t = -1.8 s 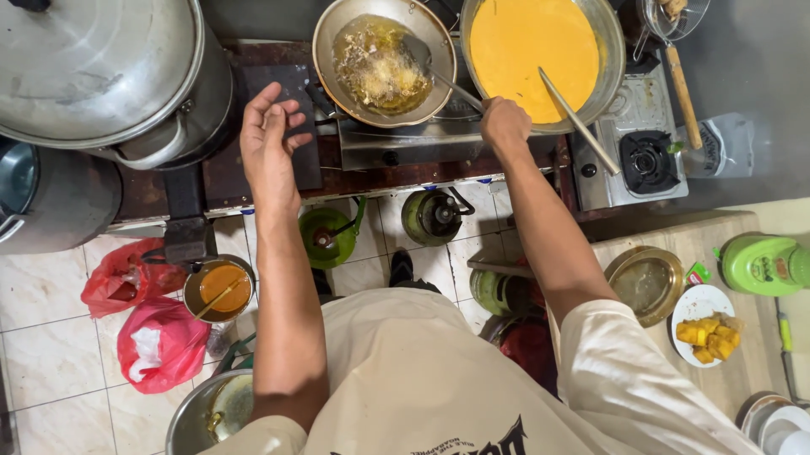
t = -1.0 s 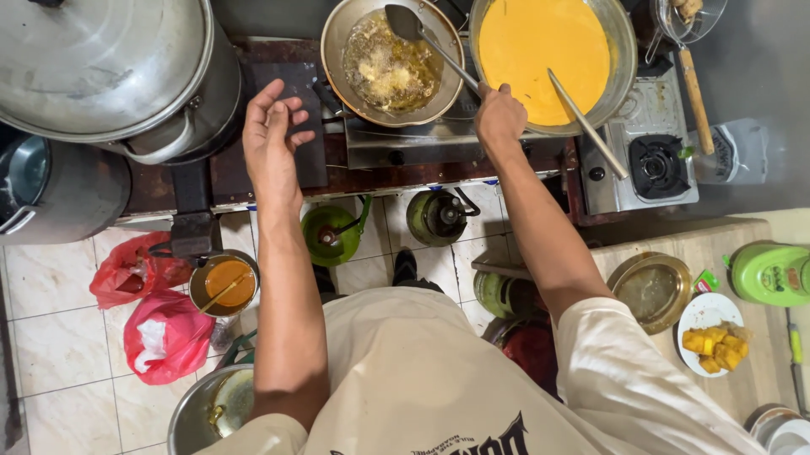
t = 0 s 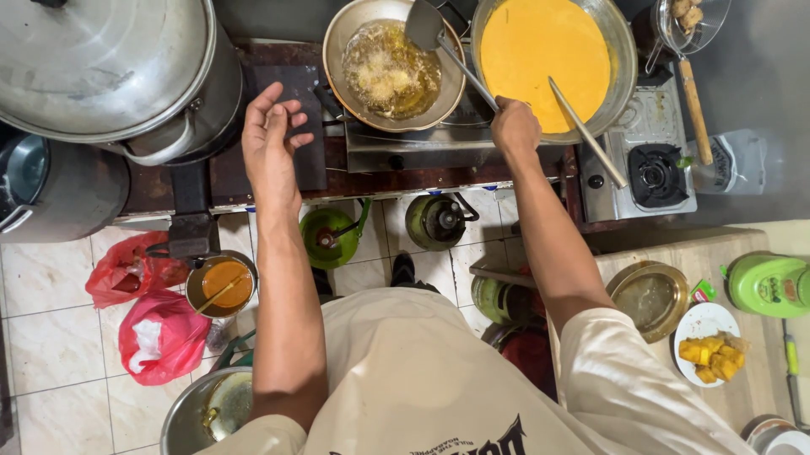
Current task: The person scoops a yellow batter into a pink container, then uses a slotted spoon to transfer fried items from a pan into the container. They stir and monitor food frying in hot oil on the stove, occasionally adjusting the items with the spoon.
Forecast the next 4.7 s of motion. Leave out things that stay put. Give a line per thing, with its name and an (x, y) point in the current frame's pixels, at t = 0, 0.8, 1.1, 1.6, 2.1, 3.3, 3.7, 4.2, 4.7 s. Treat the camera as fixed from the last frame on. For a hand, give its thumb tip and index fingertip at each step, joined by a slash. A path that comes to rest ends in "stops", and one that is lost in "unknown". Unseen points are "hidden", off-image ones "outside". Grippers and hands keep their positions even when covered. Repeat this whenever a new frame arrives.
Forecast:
long-handled metal spatula: (458, 61) (418, 84) (414, 86) (428, 93) stops
left hand: (280, 105)/(280, 87) (278, 99)/(280, 82) (284, 95)/(287, 79) (292, 74)/(304, 102) (361, 118)/(368, 124) (448, 219)/(453, 216) (397, 200)/(400, 193) (223, 243)/(223, 241) (202, 254)/(189, 251)
right hand: (502, 110)/(496, 99) (469, 152)/(462, 127) (467, 151)/(464, 130) (514, 123)/(496, 141) (520, 212)/(504, 220) (617, 249)/(603, 260) (561, 221)/(553, 216) (316, 202)/(309, 204) (273, 189)/(269, 196)

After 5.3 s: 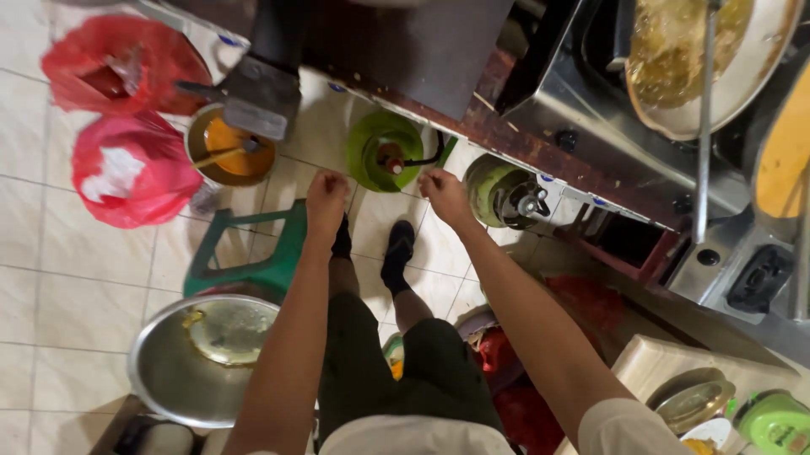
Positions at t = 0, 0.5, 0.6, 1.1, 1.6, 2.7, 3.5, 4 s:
left hand: (341, 178)/(341, 181) (359, 168)/(362, 167) (366, 172)/(369, 171) (381, 181)/(382, 176) (379, 185)/(381, 180) (384, 223)/(404, 202) (465, 286)/(457, 292) (540, 268)/(541, 249)
right hand: (422, 176)/(420, 179) (396, 177)/(395, 166) (399, 189)/(393, 175) (404, 181)/(401, 178) (404, 178)/(409, 173) (647, 283)/(621, 230) (741, 300)/(757, 289) outside

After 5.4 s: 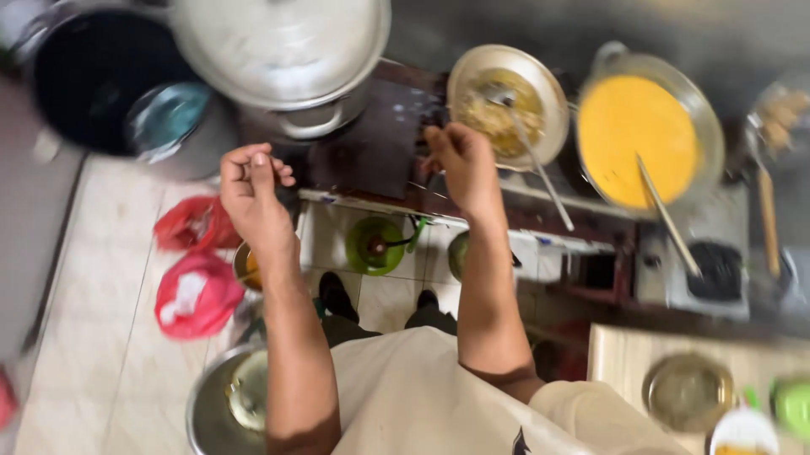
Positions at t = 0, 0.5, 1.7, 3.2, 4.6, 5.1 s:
long-handled metal spatula: (529, 152) (529, 152) (566, 135) (533, 149) (514, 145) (513, 141)
left hand: (261, 157)/(265, 153) (375, 97)/(378, 98) (438, 68)/(437, 67) (417, 66)/(415, 64) (448, 87)/(448, 84) (428, 93)/(429, 88)
right hand: (430, 136)/(429, 155) (566, 137)/(567, 137) (590, 189)/(592, 192) (559, 192)/(554, 192) (549, 202)/(553, 191) (556, 178)/(568, 171)

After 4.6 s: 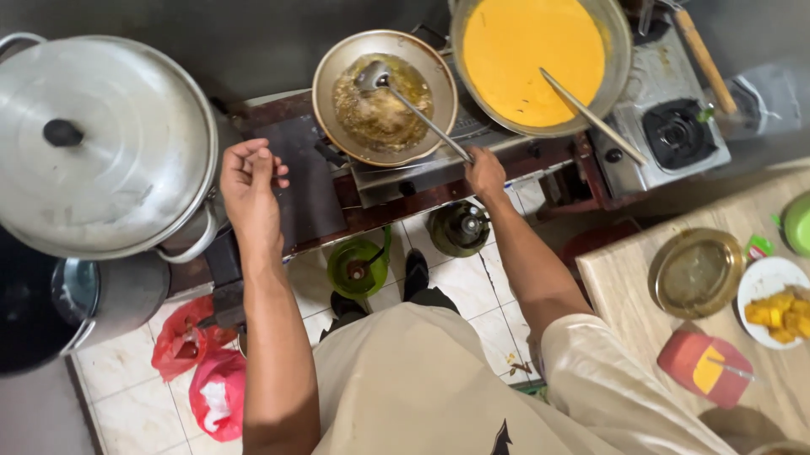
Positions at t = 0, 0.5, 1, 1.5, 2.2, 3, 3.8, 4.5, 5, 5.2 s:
large aluminium pot lid with black knob: (68, 140) (68, 140) (68, 140) (68, 140) (94, 126) (120, 136) stops
left hand: (263, 149)/(264, 144) (255, 160)/(254, 153) (213, 166)/(235, 174) (172, 159)/(189, 161) (91, 134)/(77, 105) (202, 123)/(210, 125) (397, 187)/(412, 198) (585, 195)/(595, 195) (628, 206)/(634, 222) (615, 199)/(608, 228)
right hand: (467, 162)/(466, 148) (458, 138)/(466, 126) (352, 81)/(346, 72) (311, 105)/(307, 109) (409, 134)/(401, 138) (391, 179)/(389, 196) (561, 249)/(557, 248) (693, 258)/(684, 259) (721, 301)/(712, 302) (719, 290)/(698, 303)

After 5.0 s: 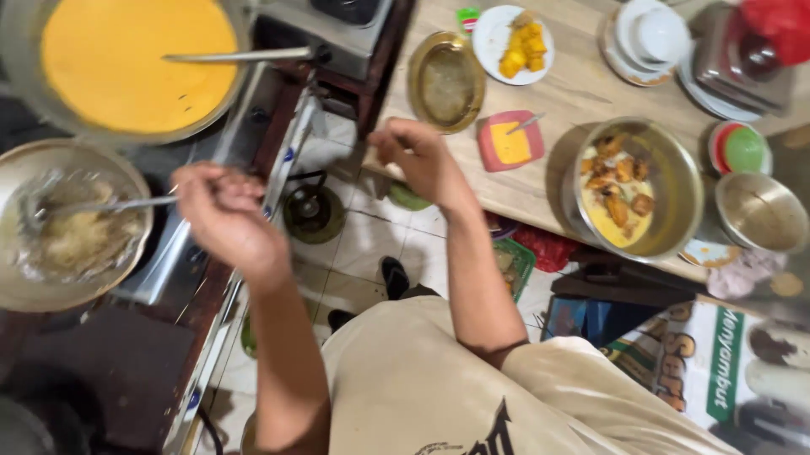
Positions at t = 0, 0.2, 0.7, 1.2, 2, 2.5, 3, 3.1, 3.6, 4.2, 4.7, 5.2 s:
left hand: (187, 174)/(214, 178) (167, 183)/(208, 202) (115, 258)/(157, 263) (137, 259)/(158, 255) (155, 249)/(194, 257) (158, 255)/(198, 263) (159, 260)/(199, 269) (158, 262)/(198, 269) (156, 267)/(193, 274) (157, 265)/(192, 273) (156, 263)/(194, 271) (163, 258)/(198, 265)
right hand: (377, 144)/(376, 149) (366, 138)/(373, 159) (292, 157)/(292, 162) (295, 174)/(299, 186) (326, 173)/(325, 184) (328, 178)/(328, 187) (330, 181)/(329, 192) (330, 182)/(329, 193) (326, 187)/(326, 196) (324, 184)/(325, 193) (327, 181)/(326, 190) (331, 181)/(329, 190)

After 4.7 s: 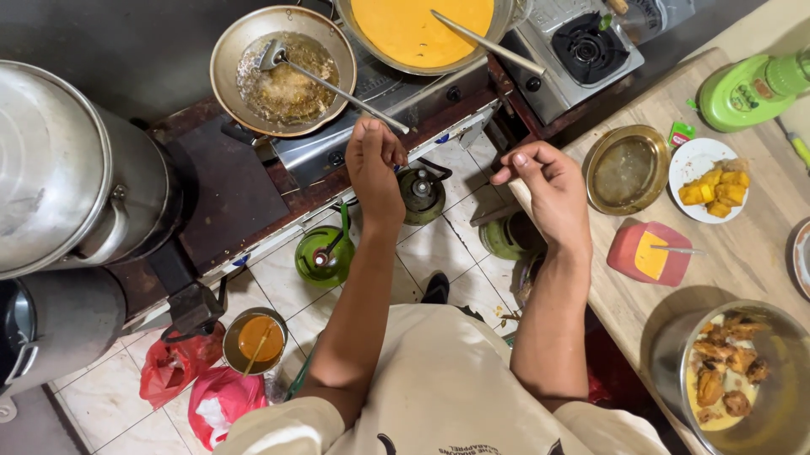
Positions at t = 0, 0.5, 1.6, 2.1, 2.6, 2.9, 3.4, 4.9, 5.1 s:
long-handled metal spatula: (329, 87) (329, 87) (329, 87) (329, 87) (320, 85) (316, 98) (342, 81) (322, 63) (323, 52)
left hand: (371, 122)/(384, 146) (374, 123)/(388, 145) (360, 110)/(368, 139) (359, 108)/(366, 131) (236, 122)/(253, 133) (201, 148)/(222, 161) (209, 152)/(231, 165) (188, 161)/(208, 173) (190, 155)/(211, 169)
right hand: (517, 154)/(506, 162) (520, 156)/(509, 163) (547, 157)/(526, 165) (510, 132)/(498, 150) (374, 135)/(379, 112) (387, 133)/(383, 116) (396, 81)/(397, 82) (394, 85)/(385, 73) (389, 87)/(379, 69)

